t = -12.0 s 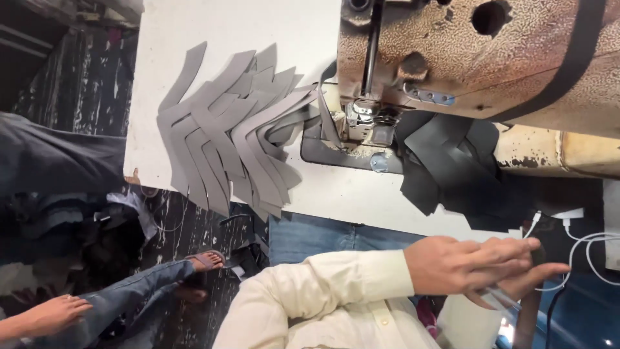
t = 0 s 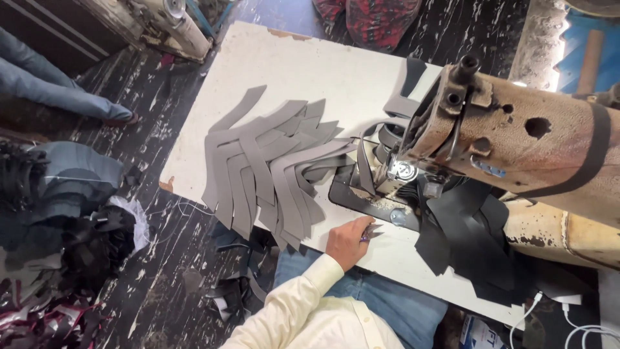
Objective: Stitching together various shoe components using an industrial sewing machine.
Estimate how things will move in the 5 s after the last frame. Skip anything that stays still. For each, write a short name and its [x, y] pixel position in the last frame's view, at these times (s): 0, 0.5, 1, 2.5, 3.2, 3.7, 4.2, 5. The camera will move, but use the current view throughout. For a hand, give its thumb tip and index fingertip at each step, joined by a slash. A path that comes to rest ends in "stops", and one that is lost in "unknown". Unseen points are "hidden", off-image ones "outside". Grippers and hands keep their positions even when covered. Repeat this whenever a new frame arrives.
purple-handled thread snips: [370, 233] [371, 232] [333, 225] hidden [414, 224] hidden hidden [398, 205]
left hand: [366, 234]/[371, 220] [365, 233]/[372, 221] [352, 227]/[359, 230] [420, 186]/[434, 167] [408, 224]/[435, 205] [358, 188]/[368, 178] [425, 254]/[428, 247] [402, 209]/[407, 192]

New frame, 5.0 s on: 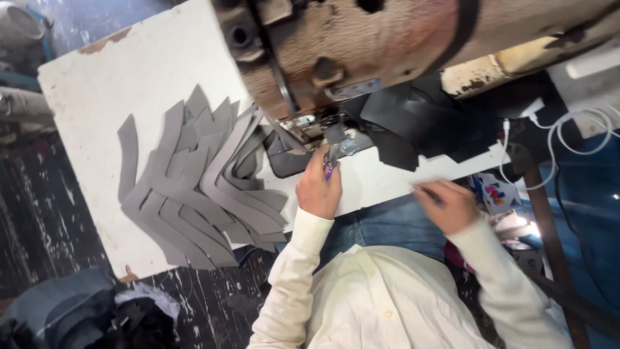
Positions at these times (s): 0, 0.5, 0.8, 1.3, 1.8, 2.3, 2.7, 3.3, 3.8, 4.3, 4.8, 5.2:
purple-handled thread snips: [328, 165] [302, 188] [299, 192] [294, 202] [299, 196] [310, 190] [323, 188] [360, 195] [410, 178] [475, 103] [471, 102] [467, 102]
small shiny metal bobbin cover: [349, 147] [344, 151] [336, 151] [339, 124] [318, 116] [297, 122] [297, 99] stops
left hand: [335, 166]/[327, 147] [317, 185]/[307, 169] [314, 188]/[308, 174] [308, 200]/[304, 184] [310, 196]/[306, 177] [314, 193]/[313, 174] [315, 189]/[316, 173] [343, 188]/[344, 178] [384, 175]/[397, 173] [325, 194]/[336, 178] [282, 142]/[264, 133] [285, 161]/[278, 138]
right hand: [415, 192]/[415, 183] [341, 162]/[350, 152] [331, 158]/[341, 148] [352, 127]/[351, 123] [338, 100]/[331, 97] [316, 116]/[314, 117] [380, 137]/[365, 130] outside outside/[587, 103] [487, 110]/[484, 100] [370, 150]/[366, 145] [310, 165]/[301, 149]

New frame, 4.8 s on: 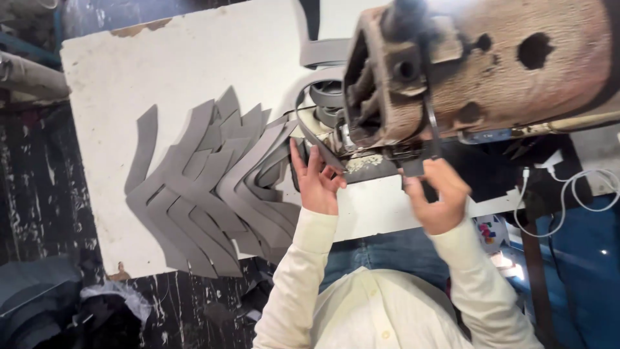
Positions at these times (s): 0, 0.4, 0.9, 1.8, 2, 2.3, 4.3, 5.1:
grey strip with black backing: [312, 136] [309, 138] [323, 110] [321, 99] [308, 96] [311, 99] [311, 92] [311, 92]
grey V-shaped strip: [227, 187] [227, 187] [227, 187] [227, 187] [227, 187] [227, 187] [232, 174] [297, 182]
black curved shoe panel: hidden hidden hidden [432, 170] [432, 170] [435, 162] outside [279, 196]
left hand: [313, 153]/[292, 140] [327, 175]/[321, 150] [337, 147]/[336, 128] [331, 122]/[331, 101] [326, 120]/[328, 100] [329, 130]/[332, 116] [235, 184]/[219, 176] [293, 222]/[292, 213]
right hand: [412, 175]/[410, 169] [351, 182]/[343, 165] [372, 153]/[378, 148] [422, 147]/[445, 123] [425, 142]/[448, 134] [432, 141]/[444, 140] outside/[332, 342] [314, 227]/[306, 220]

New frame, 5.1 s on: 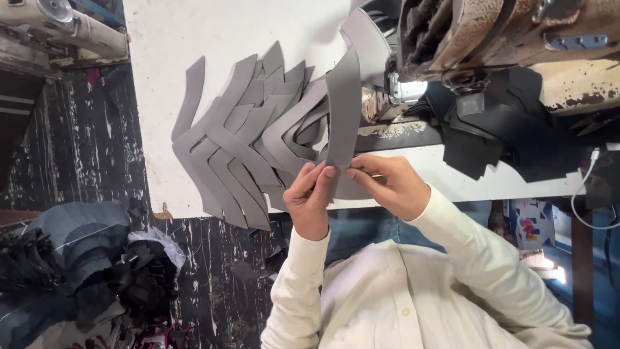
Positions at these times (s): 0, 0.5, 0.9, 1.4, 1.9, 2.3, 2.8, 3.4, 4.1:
grey V-shaped strip: [341, 131] [388, 198] [388, 179] [381, 160] [390, 149] [394, 138] [402, 109] [400, 111] [391, 100]
black curved shoe panel: [327, 131] [381, 219] [378, 201] [373, 114] [381, 106] [382, 110] [384, 126] [381, 102] [371, 112]
left hand: [331, 171]/[332, 161] [356, 131]/[384, 122] [378, 125]/[390, 102] [388, 110]/[392, 93] [401, 109]/[392, 75] [394, 100]/[388, 72] [398, 123]/[388, 98] [388, 93]/[388, 70] [386, 117]/[385, 90]
right hand: [353, 177]/[346, 169] [404, 216]/[402, 216] [395, 206]/[390, 204] [378, 190]/[373, 190] [394, 176]/[388, 171] [407, 154]/[403, 147] [431, 114]/[433, 103] [406, 136]/[400, 134] [406, 118]/[401, 120]

